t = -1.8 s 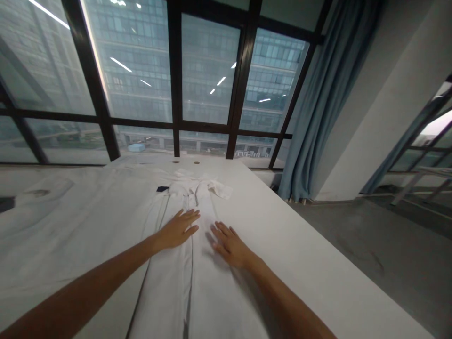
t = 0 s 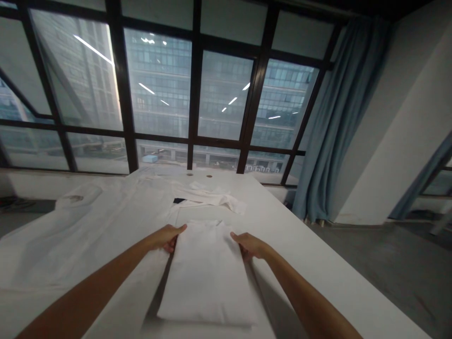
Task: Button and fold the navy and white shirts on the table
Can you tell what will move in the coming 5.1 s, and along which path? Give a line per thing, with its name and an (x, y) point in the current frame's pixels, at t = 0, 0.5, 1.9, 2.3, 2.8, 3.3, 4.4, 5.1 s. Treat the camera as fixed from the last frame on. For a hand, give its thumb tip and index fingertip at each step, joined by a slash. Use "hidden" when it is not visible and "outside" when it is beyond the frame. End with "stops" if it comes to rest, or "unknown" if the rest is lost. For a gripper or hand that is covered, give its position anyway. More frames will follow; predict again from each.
white folded shirt: (207, 268) (208, 259) (207, 261) (205, 258) (209, 258) (273, 242) (297, 235) (297, 235)
white long-sleeved button shirt: (95, 231) (95, 231) (95, 231) (95, 231) (95, 231) (95, 231) (110, 229) (161, 228)
left hand: (191, 226)/(182, 240) (188, 222)/(184, 228) (201, 235)/(199, 225) (202, 291)/(205, 265) (195, 301)/(199, 272) (192, 302)/(199, 277) (153, 250)/(154, 253) (185, 210)/(183, 217)
right hand: (228, 234)/(233, 247) (228, 227)/(230, 228) (213, 234)/(217, 224) (208, 263)/(212, 245) (211, 261)/(214, 240) (267, 254)/(266, 241) (243, 219)/(245, 213) (270, 168)/(270, 167)

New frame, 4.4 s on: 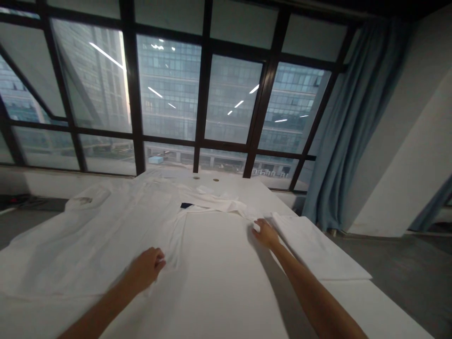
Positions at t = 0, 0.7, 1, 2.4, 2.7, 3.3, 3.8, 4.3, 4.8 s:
white long-sleeved button shirt: (117, 235) (170, 237) (198, 261) (204, 259) (204, 254) (205, 268) (205, 265) (204, 269) (204, 275)
left hand: (161, 261)/(161, 265) (198, 222)/(196, 231) (284, 325)/(287, 335) (198, 208)/(198, 207) (202, 204)/(203, 209) (198, 211)/(197, 217) (199, 218)/(198, 223) (195, 215)/(196, 218) (193, 215)/(193, 222)
right hand: (255, 229)/(255, 222) (284, 176)/(284, 174) unknown

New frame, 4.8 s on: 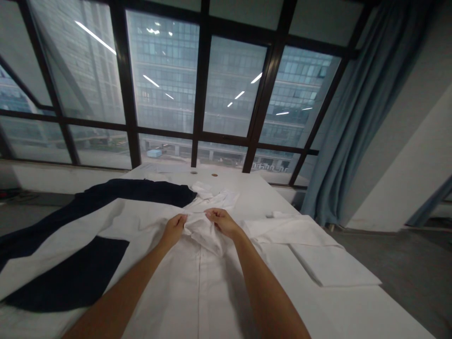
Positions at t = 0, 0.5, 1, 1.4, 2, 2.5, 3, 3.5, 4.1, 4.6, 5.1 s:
white long-sleeved button shirt: (199, 278) (200, 278) (200, 279) (200, 269) (201, 255) (200, 255) (202, 269) stops
left hand: (187, 215)/(187, 222) (194, 218)/(196, 217) (182, 209)/(184, 214) (184, 199)/(185, 205) (192, 194)/(191, 189) (180, 204)/(179, 197) (160, 218)/(159, 210) (197, 226)/(197, 228) (199, 224)/(197, 229) stops
right hand: (207, 214)/(208, 217) (203, 216)/(201, 209) (213, 229)/(214, 229) (218, 222)/(216, 205) (228, 191)/(225, 189) (232, 205)/(235, 201) (241, 220)/(246, 215) (202, 230)/(205, 223) (207, 221)/(206, 228) (205, 226)/(204, 230) (204, 227)/(204, 230)

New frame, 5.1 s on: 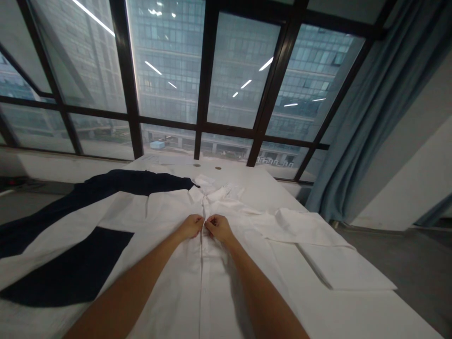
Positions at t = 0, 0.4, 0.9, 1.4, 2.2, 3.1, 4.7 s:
white long-sleeved button shirt: (202, 267) (202, 272) (203, 274) (202, 271) (204, 288) (203, 288) (203, 277)
left hand: (205, 219)/(201, 227) (206, 219)/(202, 231) (203, 219)/(201, 221) (200, 223)/(205, 216) (204, 245)/(201, 249) (206, 244)/(204, 254) (187, 235)/(187, 219)
right hand: (206, 223)/(206, 225) (206, 222)/(206, 224) (208, 219)/(207, 228) (212, 224)/(213, 217) (208, 249)/(207, 257) (206, 246)/(207, 250) (244, 234)/(253, 223)

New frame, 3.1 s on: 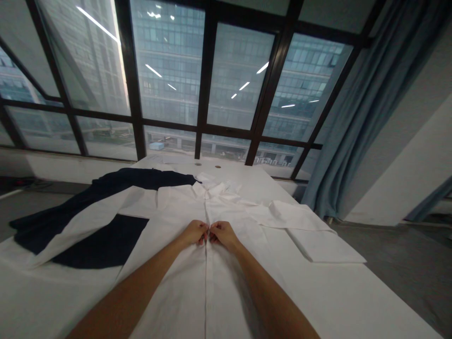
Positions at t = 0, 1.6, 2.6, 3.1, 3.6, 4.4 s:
white long-sleeved button shirt: (208, 262) (207, 254) (211, 266) (213, 274) (210, 267) (210, 271)
left hand: (210, 227)/(208, 234) (193, 221)/(193, 209) unknown
right hand: (210, 228)/(211, 231) (241, 220)/(249, 212) (231, 226)/(235, 222) (229, 227)/(221, 248) (249, 255)/(240, 254) (272, 285)/(269, 276)

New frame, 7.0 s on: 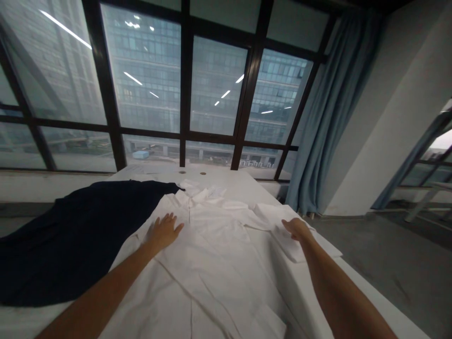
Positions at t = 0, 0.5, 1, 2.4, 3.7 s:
white long-sleeved button shirt: (201, 268) (195, 282) (183, 309) (199, 278) (188, 249)
left hand: (180, 226)/(177, 217) (180, 235)/(178, 226) unknown

